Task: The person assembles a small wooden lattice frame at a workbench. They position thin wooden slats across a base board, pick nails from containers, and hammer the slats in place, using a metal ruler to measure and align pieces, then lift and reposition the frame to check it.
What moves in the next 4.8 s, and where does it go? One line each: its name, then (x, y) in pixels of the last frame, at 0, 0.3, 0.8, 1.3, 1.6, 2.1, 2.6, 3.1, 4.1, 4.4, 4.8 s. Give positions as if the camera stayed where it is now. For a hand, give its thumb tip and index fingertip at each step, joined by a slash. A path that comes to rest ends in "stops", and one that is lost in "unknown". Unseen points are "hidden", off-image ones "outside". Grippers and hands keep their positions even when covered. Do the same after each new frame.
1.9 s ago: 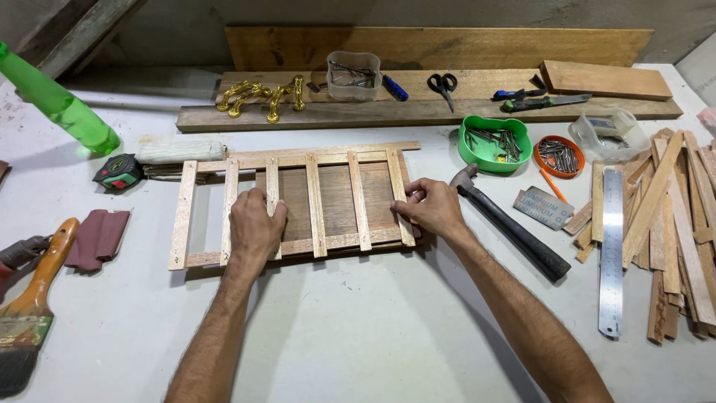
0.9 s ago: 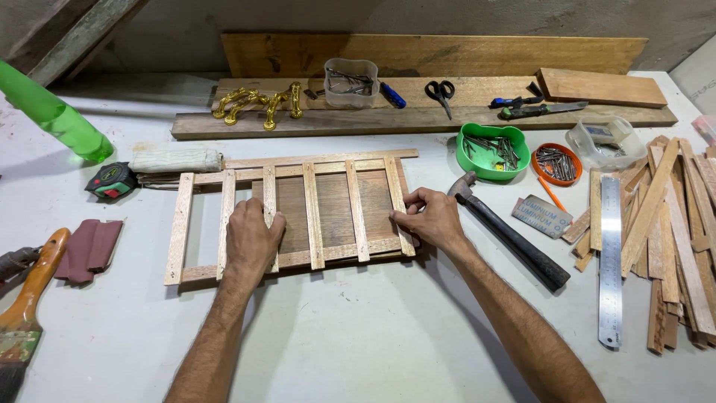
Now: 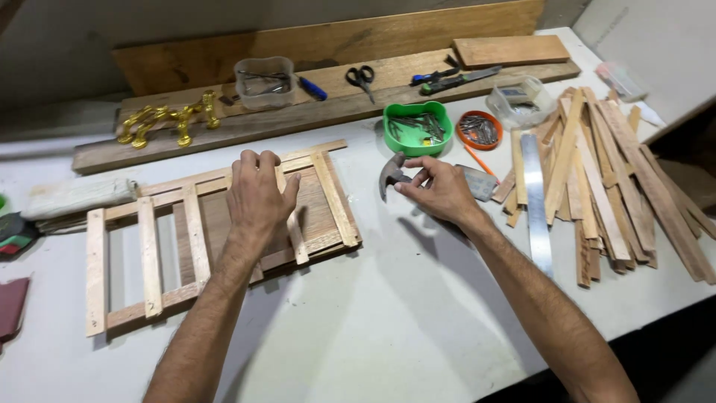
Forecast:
black-handled claw hammer: (431, 201) (431, 201) (431, 201) (431, 201) (431, 201) (431, 201) (431, 201) (431, 201) (438, 206) (436, 208) (423, 223)
small metal nail: hidden hidden hidden hidden (486, 136) (497, 122) (493, 130) (412, 150) (322, 222) (330, 221) (348, 235)
left hand: (296, 179)/(273, 165) (395, 154)/(380, 136) (460, 144)/(467, 133) (455, 136)/(464, 126) (455, 136)/(464, 126) (493, 127)/(489, 129) (493, 137)/(479, 126) (416, 157)/(409, 148) (321, 228)/(321, 225) (327, 225)/(329, 221) (347, 236)/(345, 231)
right hand: (400, 188)/(407, 166) (500, 168)/(494, 155) (490, 140)/(486, 137) (475, 144)/(478, 147) (485, 134)/(484, 137) (507, 116)/(503, 124) (505, 128)/(502, 132) (463, 108)/(464, 128) (409, 202)/(417, 190) (410, 184)/(413, 186) (392, 203)/(396, 216)

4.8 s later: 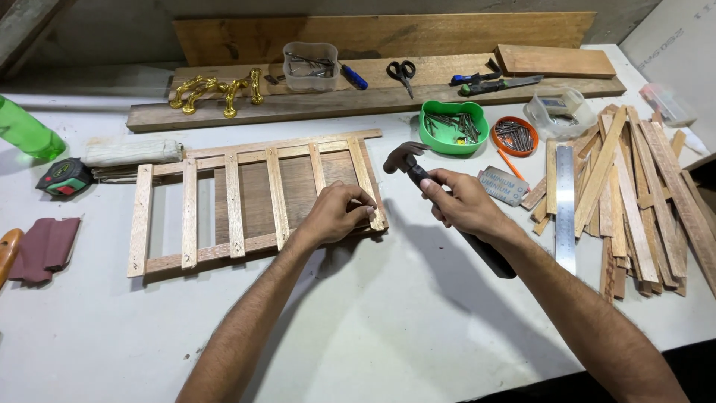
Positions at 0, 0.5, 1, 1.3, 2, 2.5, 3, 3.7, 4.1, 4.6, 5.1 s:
black-handled claw hammer: (450, 208) (447, 217) (444, 232) (453, 219) (448, 220) (455, 210) (457, 211) (445, 230) (459, 216) (448, 219) (448, 223)
left hand: (373, 213)/(370, 209) (373, 217)/(370, 214) (371, 219)/(368, 217) (373, 219)/(369, 216) (371, 220)/(367, 219) (371, 219)/(367, 218) (369, 223)/(366, 218) (376, 231)/(366, 204) (371, 228)/(365, 203) (370, 229)/(366, 203) (357, 212)/(354, 200)
right hand: (423, 184)/(424, 198) (421, 201)/(417, 201) (416, 222)/(413, 218) (430, 200)/(427, 212) (428, 202)/(421, 212) (442, 191)/(431, 203) (440, 189)/(434, 205) (427, 207)/(421, 222) (442, 192)/(429, 205) (427, 203)/(431, 194) (409, 191)/(417, 179)

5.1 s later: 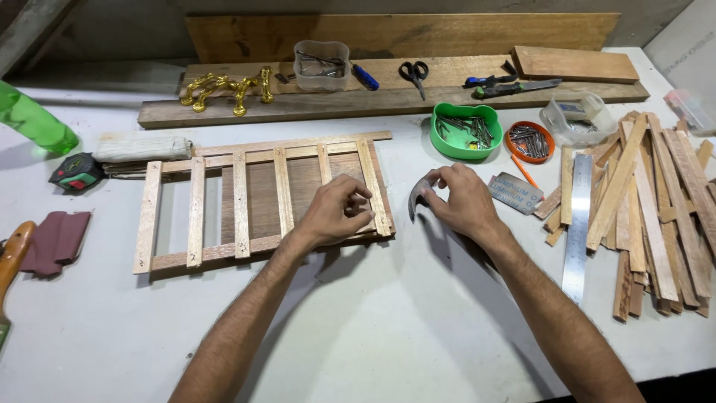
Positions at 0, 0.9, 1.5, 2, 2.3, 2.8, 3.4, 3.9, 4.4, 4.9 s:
wooden lattice frame: (263, 201) (255, 196) (273, 192) stops
grey-backed sandpaper piece: (516, 193) (516, 193) (516, 193) (516, 193) (516, 193) (521, 201) (495, 155) (333, 168) (298, 213) (288, 175)
left hand: (369, 211)/(367, 200) (234, 186)/(223, 188) (253, 182)/(242, 181) (292, 167)/(267, 158) (390, 162)/(372, 146) (504, 213)/(507, 181) (485, 171)/(496, 123) (320, 180)/(327, 167) (274, 223)/(289, 217) (262, 183)/(277, 179)
right hand: (423, 192)/(432, 180) (360, 174)/(372, 156) (372, 172)/(386, 152) (406, 164)/(420, 148) (503, 164)/(516, 155) (533, 217)/(547, 206) (516, 183)/(521, 170) (350, 176)/(339, 162) (318, 230)/(299, 216) (315, 189)/(290, 174)

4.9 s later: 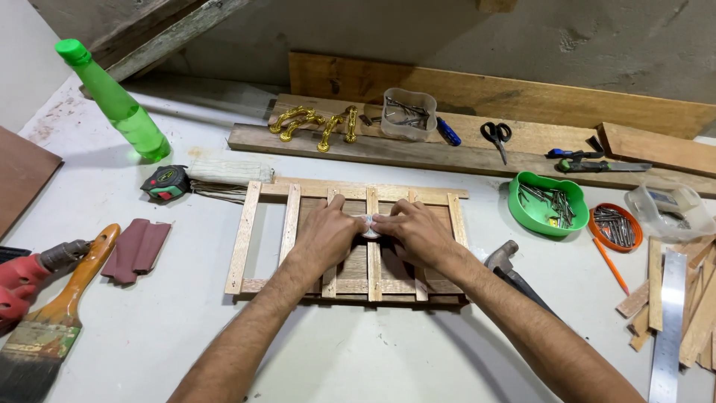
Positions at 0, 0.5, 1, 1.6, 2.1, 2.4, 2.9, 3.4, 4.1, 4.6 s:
grey-backed sandpaper piece: (369, 226) (366, 225) (368, 235) (367, 226) (370, 248) (369, 214) (379, 244) (535, 261) (580, 317) (578, 301)
left hand: (347, 232)/(361, 230) (345, 240)/(361, 226) (349, 248)/(361, 233) (350, 234)/(358, 228) (351, 265)/(356, 250) (352, 224)/(354, 218) (354, 259)/(358, 254) (548, 268)/(543, 247) (585, 316)/(584, 291) (614, 275)/(611, 250)
right hand: (395, 246)/(374, 227) (388, 247)/(370, 230) (402, 261)/(370, 234) (399, 257)/(372, 228) (399, 268)/(374, 246) (397, 234)/(374, 212) (404, 266)/(387, 248) (571, 268)/(555, 258) (623, 325)/(626, 312) (660, 271)/(663, 264)

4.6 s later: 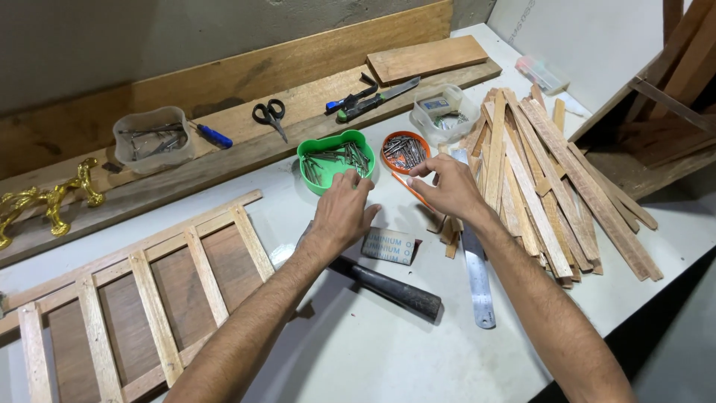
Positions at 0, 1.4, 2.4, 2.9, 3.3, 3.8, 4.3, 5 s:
steel ruler: (472, 249) (468, 232) (349, 233) (190, 301) (166, 278) (187, 271) (188, 270) (196, 270)
left hand: (378, 209)/(367, 188) (415, 199)/(421, 190) (269, 168)/(265, 151) (16, 302)/outside (30, 333)/(25, 322) (75, 348)/(63, 331) (76, 346)/(66, 331) (79, 347)/(70, 331)
right hand: (411, 184)/(414, 175) (464, 194)/(482, 178) (331, 195)/(324, 191) (130, 298)/(137, 290) (140, 292)/(152, 280) (160, 290)/(167, 278) (159, 289)/(165, 277) (151, 298)/(166, 282)

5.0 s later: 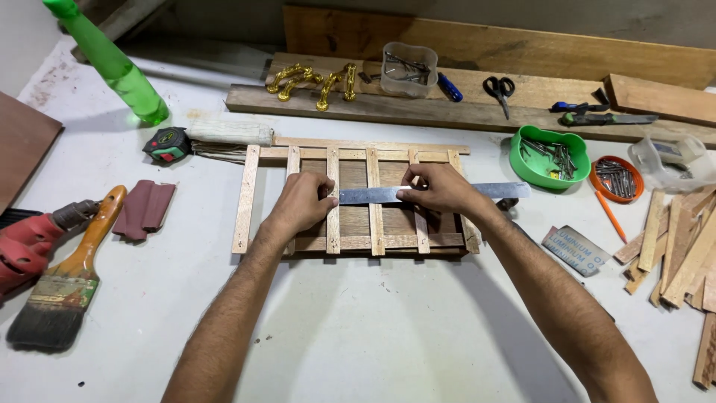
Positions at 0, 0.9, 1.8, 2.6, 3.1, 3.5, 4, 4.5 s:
wooden lattice frame: (355, 199) (355, 199) (355, 199) (355, 199) (355, 199) (348, 195) (350, 189) (269, 183)
steel ruler: (434, 194) (652, 284) (663, 245) (624, 227) stops
left hand: (338, 202)/(332, 188) (556, 241)/(554, 224) (600, 261)/(587, 240) (571, 230)/(562, 216) (416, 204)/(407, 197) (334, 208)/(313, 194) (332, 199)/(320, 201) (242, 205)/(224, 200)
right hand: (399, 196)/(407, 191) (636, 275)/(645, 265) (641, 246)/(648, 234) (610, 223)/(619, 210) (479, 213)/(483, 202) (412, 209)/(431, 203) (415, 209)/(424, 196) (329, 201)/(344, 179)

